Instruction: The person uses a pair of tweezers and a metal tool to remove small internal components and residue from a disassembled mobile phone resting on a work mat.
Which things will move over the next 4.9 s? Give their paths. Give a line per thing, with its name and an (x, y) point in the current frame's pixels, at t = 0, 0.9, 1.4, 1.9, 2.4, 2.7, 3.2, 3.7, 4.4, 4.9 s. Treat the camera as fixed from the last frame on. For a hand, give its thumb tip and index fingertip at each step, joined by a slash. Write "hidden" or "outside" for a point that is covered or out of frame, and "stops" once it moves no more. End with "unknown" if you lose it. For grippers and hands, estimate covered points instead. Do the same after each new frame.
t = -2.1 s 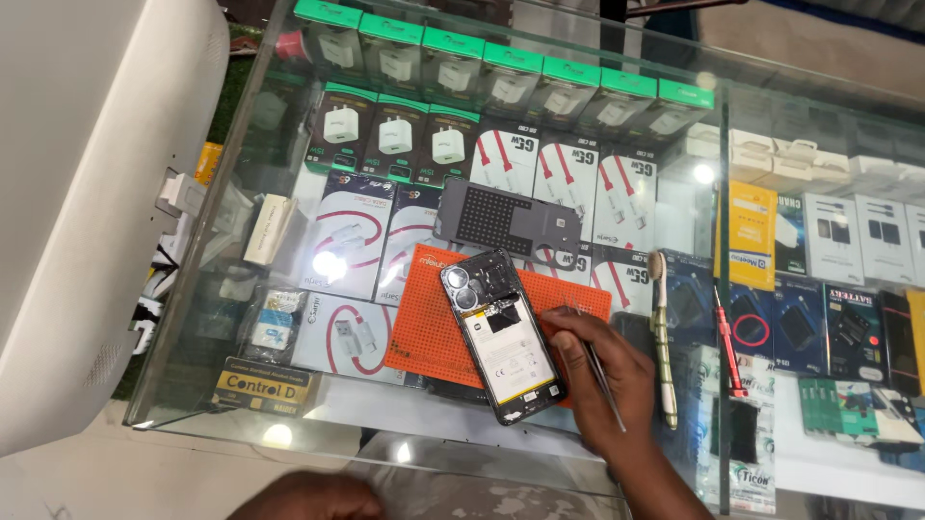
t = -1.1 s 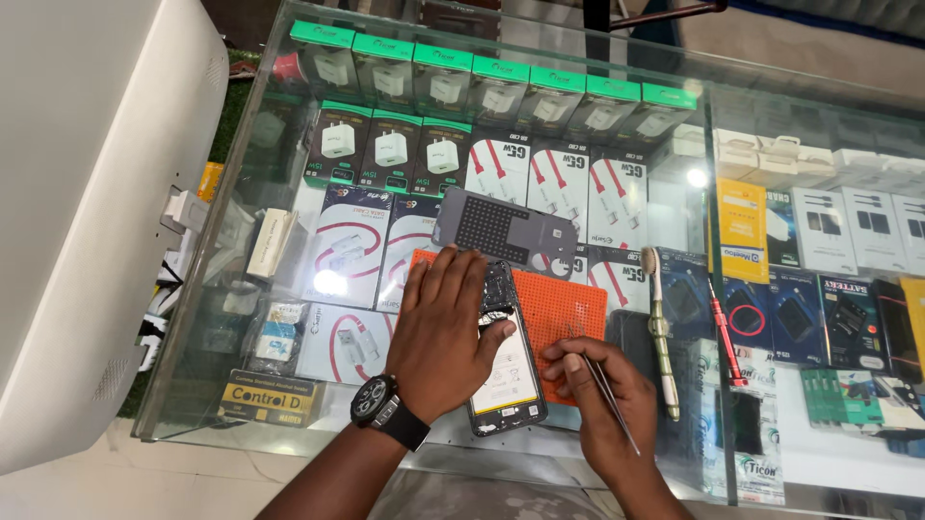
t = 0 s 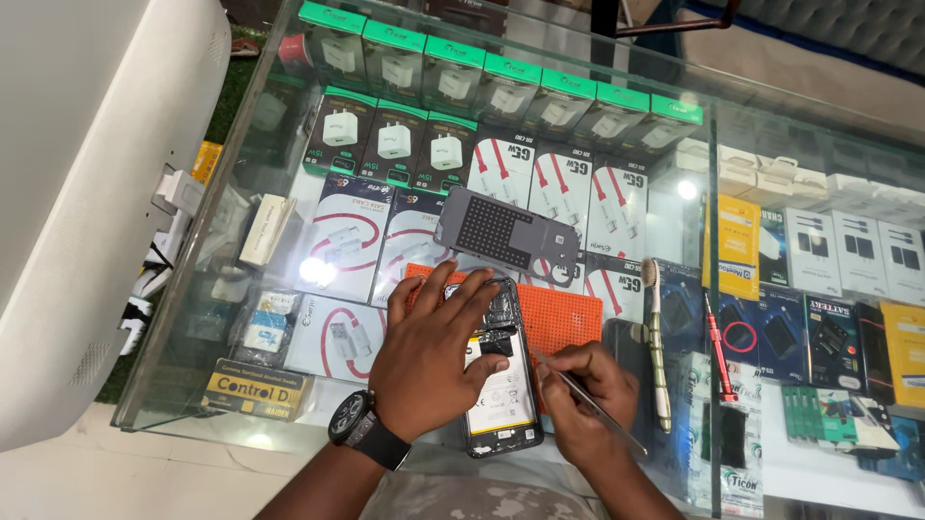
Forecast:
metal tweezers: (590, 404) (581, 405) (604, 379) (607, 364) stops
right hand: (548, 367)/(554, 368) (542, 369)/(546, 367) (559, 351)/(570, 343) (557, 353)/(562, 348) stops

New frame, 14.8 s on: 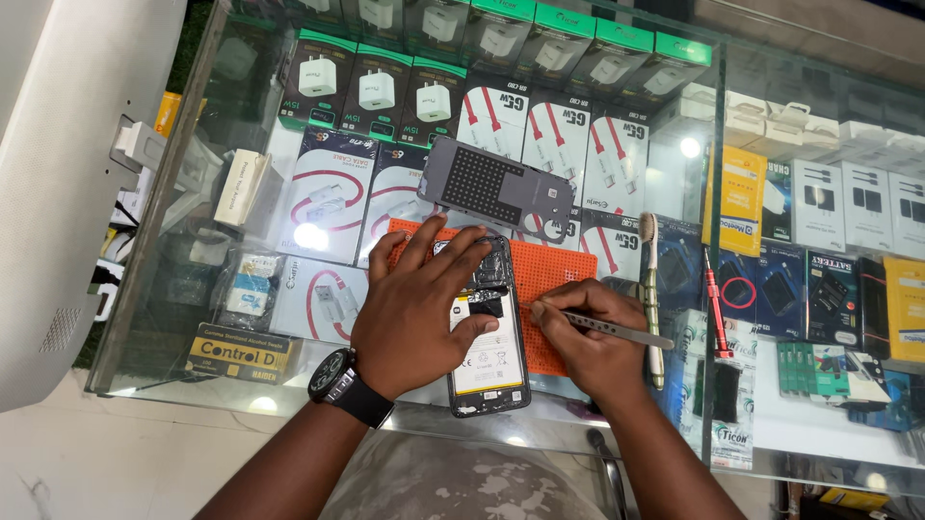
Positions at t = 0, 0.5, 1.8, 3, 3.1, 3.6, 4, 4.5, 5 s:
metal tweezers: (598, 325) (598, 326) (595, 326) (593, 299) stops
right hand: (545, 310)/(549, 309) (545, 312)/(548, 310) (541, 310)/(544, 308) (538, 288)/(544, 289) stops

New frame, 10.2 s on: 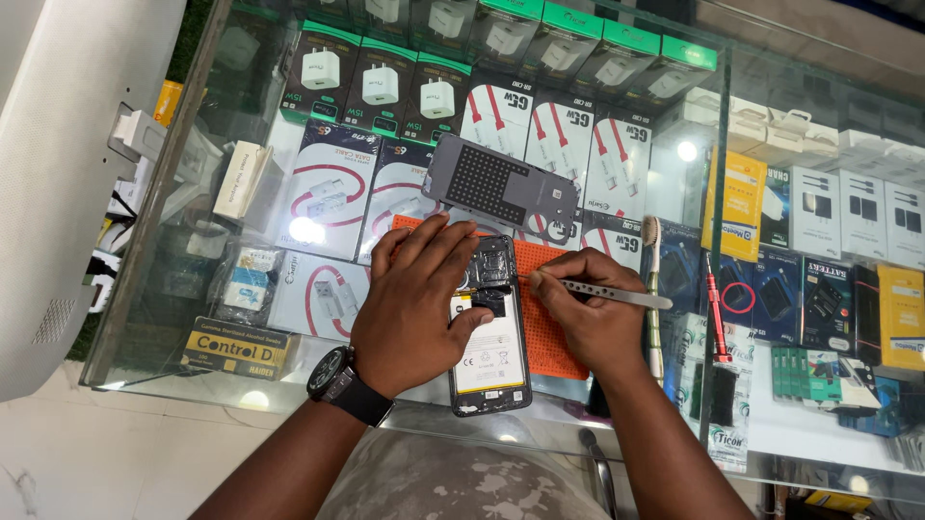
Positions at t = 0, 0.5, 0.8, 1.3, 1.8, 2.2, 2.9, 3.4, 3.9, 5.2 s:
right hand: (542, 280)/(546, 278) (541, 279)/(545, 277) (539, 282)/(545, 282) (540, 281)/(544, 280) (541, 281)/(544, 278) (536, 277)/(541, 273) (536, 273)/(540, 268) (534, 271)/(538, 268) (534, 273)/(538, 271) (529, 269)/(535, 263)

